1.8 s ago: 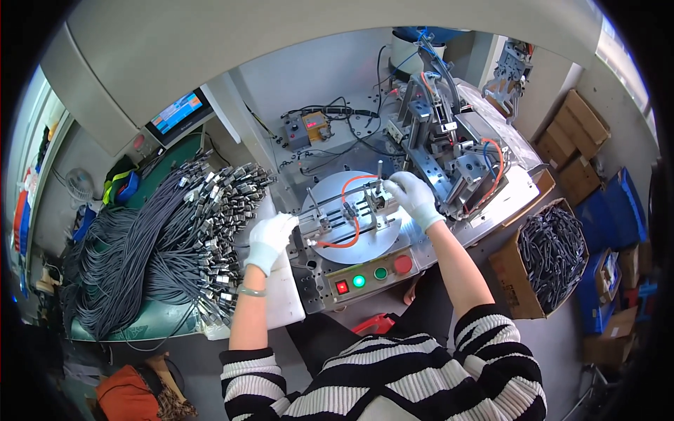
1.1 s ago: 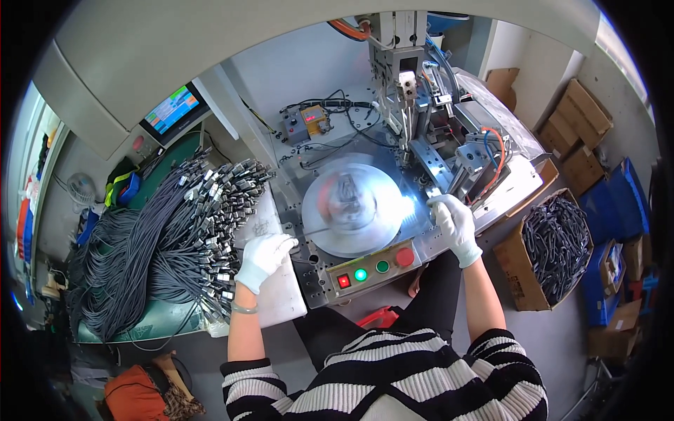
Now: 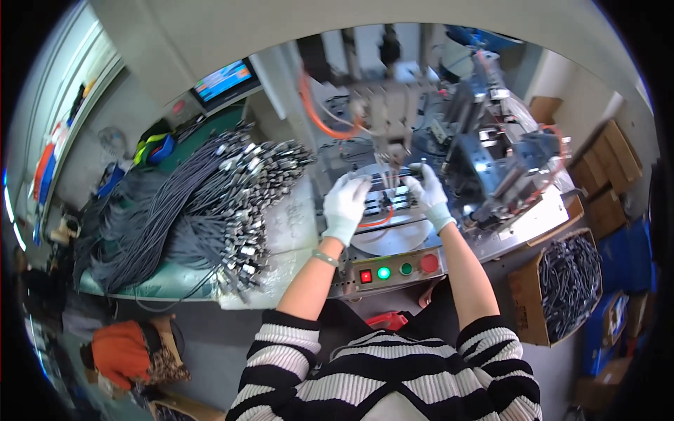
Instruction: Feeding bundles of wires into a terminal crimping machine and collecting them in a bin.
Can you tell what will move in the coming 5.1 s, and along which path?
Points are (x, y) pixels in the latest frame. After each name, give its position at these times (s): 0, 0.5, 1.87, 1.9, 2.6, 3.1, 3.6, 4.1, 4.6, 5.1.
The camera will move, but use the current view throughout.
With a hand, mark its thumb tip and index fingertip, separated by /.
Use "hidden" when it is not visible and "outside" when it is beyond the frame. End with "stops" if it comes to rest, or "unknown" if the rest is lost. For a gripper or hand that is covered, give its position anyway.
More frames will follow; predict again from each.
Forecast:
dark grey USB cable: hidden hidden (347, 215) (355, 226) (376, 189) (392, 175) (390, 177) (418, 151) (446, 124) hidden
dark grey USB cable: hidden hidden hidden hidden hidden hidden hidden hidden (319, 240) (359, 192)
left hand: (367, 186)/(367, 178) (314, 216)/(316, 203) (330, 224)/(329, 225) (335, 230)/(335, 231) (310, 221)/(314, 220) (366, 186)/(368, 182) (371, 184)/(372, 179) (300, 217)/(298, 202) (304, 247)/(306, 238) (335, 207)/(337, 201)
right hand: (407, 181)/(411, 171) (353, 225)/(355, 222) (438, 198)/(439, 198) (442, 202)/(442, 203) (465, 230)/(464, 226) (409, 187)/(417, 167) (412, 182)/(417, 167) (310, 247)/(309, 232) (354, 242)/(356, 238) (420, 182)/(426, 187)

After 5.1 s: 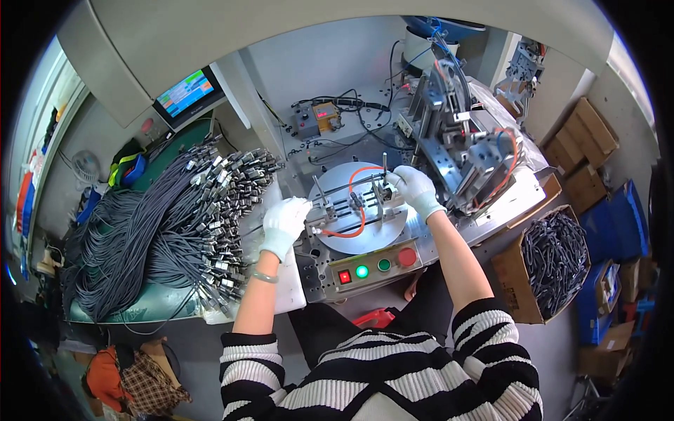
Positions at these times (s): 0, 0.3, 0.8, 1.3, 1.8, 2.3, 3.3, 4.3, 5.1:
dark grey USB cable: (329, 194) (320, 212) (313, 233) (348, 179) (353, 173) (349, 180) hidden hidden hidden
dark grey USB cable: hidden hidden hidden hidden hidden hidden (325, 195) (328, 226) (358, 175)
left hand: (306, 211)/(307, 204) (304, 229)/(309, 228) (291, 231)/(296, 232) (316, 196)/(318, 190) (331, 189)/(333, 182) (322, 193)/(324, 180) (310, 209)/(310, 206) (304, 240)/(307, 239) (338, 180)/(336, 173)
right hand: (389, 177)/(396, 181) (405, 194)/(407, 194) (431, 214)/(431, 213) (415, 211)/(417, 205) (374, 183)/(381, 163) (382, 190)/(393, 171) (396, 184)/(395, 182) (431, 222)/(434, 224) (379, 183)/(383, 166)

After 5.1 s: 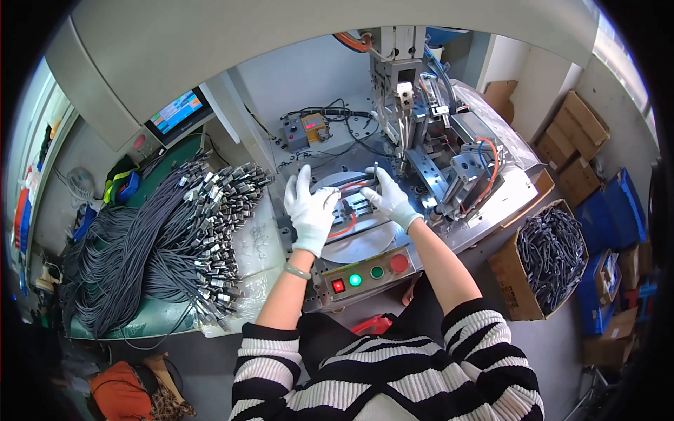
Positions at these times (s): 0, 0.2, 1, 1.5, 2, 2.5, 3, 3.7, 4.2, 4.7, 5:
dark grey USB cable: (349, 184) (347, 183) (374, 149) (393, 125) hidden hidden hidden hidden hidden hidden hidden
dark grey USB cable: hidden hidden hidden (233, 266) (328, 198) (329, 238) (322, 236) (348, 182) (348, 184) (360, 149) (368, 127)
left hand: (329, 190)/(327, 183) (324, 196)/(321, 190) (208, 290)/(201, 280) (242, 277)/(237, 265) (296, 215)/(295, 213) (292, 246)/(294, 246) (292, 253)/(296, 252) (324, 196)/(323, 186) (330, 195)/(329, 187) (267, 241)/(266, 226) (249, 266)/(246, 254)
right hand: (370, 191)/(374, 174) (366, 190)/(368, 174) (346, 229)/(350, 219) (256, 260)/(256, 254) (395, 182)/(395, 180) (403, 214)/(407, 211) (419, 230)/(421, 228) (369, 188)/(373, 171) (373, 186)/(373, 170) (268, 268)/(267, 258) (256, 276)/(254, 267)

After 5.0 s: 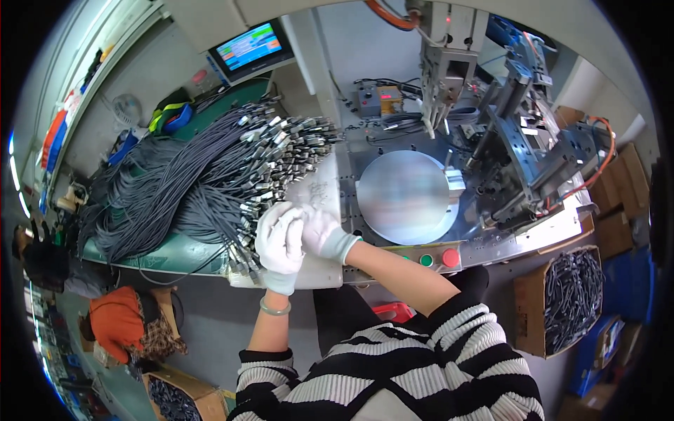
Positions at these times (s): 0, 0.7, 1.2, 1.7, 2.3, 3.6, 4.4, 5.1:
dark grey USB cable: (280, 224) (396, 178) (390, 208) (390, 206) (428, 163) (462, 116) hidden hidden
dark grey USB cable: hidden hidden hidden hidden hidden (288, 220) (411, 175) (396, 199)
left hand: (303, 224)/(302, 210) (365, 184)/(362, 183) (362, 215)/(364, 214) (348, 212)/(351, 215) (402, 167)/(398, 157) (299, 207)/(304, 194) (394, 179)/(387, 185) (353, 201)/(355, 205)
right hand: (300, 235)/(300, 225) (451, 175)/(456, 175) (460, 204)/(465, 207) (475, 226)/(476, 228) (444, 183)/(447, 165) (302, 229)/(300, 215) (457, 174)/(457, 173) (476, 216)/(480, 221)

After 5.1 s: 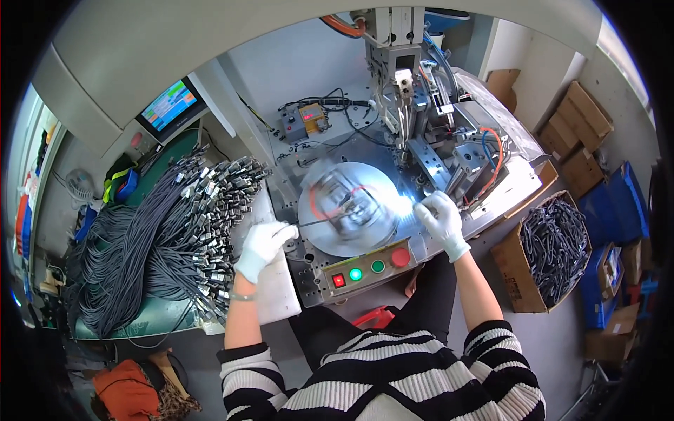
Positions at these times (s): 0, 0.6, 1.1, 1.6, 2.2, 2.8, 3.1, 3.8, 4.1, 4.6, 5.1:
dark grey USB cable: (318, 221) (338, 187) (349, 174) (342, 176) (365, 126) hidden hidden hidden hidden hidden hidden
dark grey USB cable: hidden hidden hidden hidden (203, 267) (314, 207) (327, 192) (318, 227) (312, 229) (343, 178) (344, 174)
left hand: (291, 229)/(296, 232) (291, 225)/(292, 226) (327, 187)/(326, 179) (329, 186)/(328, 181) (226, 249)/(228, 238) (303, 217)/(302, 217) (315, 207)/(316, 208) (296, 239)/(302, 242) (290, 240)/(294, 241) (319, 182)/(318, 174) (325, 189)/(326, 183)
right hand: (417, 208)/(423, 211) (421, 225)/(425, 229) (367, 181)/(372, 160) (368, 177)/(374, 161) (247, 267)/(247, 261) (384, 190)/(386, 190) (387, 173)/(389, 171) (420, 211)/(424, 213) (422, 218)/(426, 218) (373, 190)/(378, 168) (361, 178)/(370, 162)

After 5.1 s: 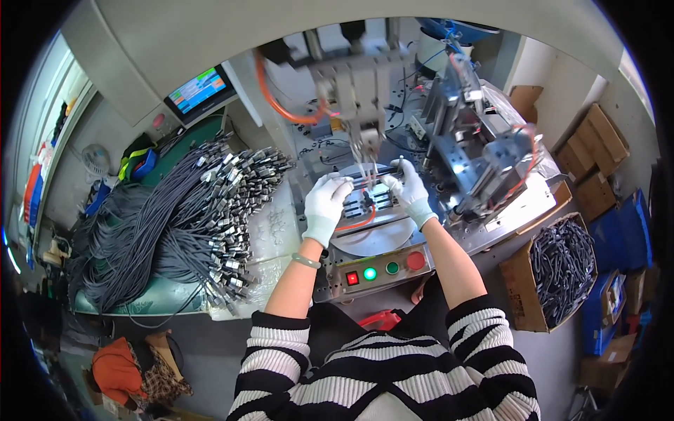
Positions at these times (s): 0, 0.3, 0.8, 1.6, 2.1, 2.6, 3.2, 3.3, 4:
dark grey USB cable: (371, 173) (369, 180) (395, 125) hidden hidden hidden hidden hidden hidden
dark grey USB cable: hidden hidden (249, 261) (345, 191) (350, 228) (328, 227) (370, 172) (371, 175) (375, 179)
left hand: (349, 186)/(350, 180) (346, 192)/(347, 185) (260, 250)/(257, 238) (328, 202)/(326, 200) (313, 224)/(317, 224) (310, 237)/(313, 238) (349, 176)/(349, 168) (350, 180)/(350, 173) (346, 192)/(347, 187)
right hand: (385, 179)/(394, 164) (397, 183)/(402, 169) (276, 270)/(281, 264) (411, 178)/(413, 179) (425, 209)/(431, 213) (436, 225)/(440, 227) (394, 190)/(400, 164) (392, 186)/(398, 163) (399, 183)/(406, 166)

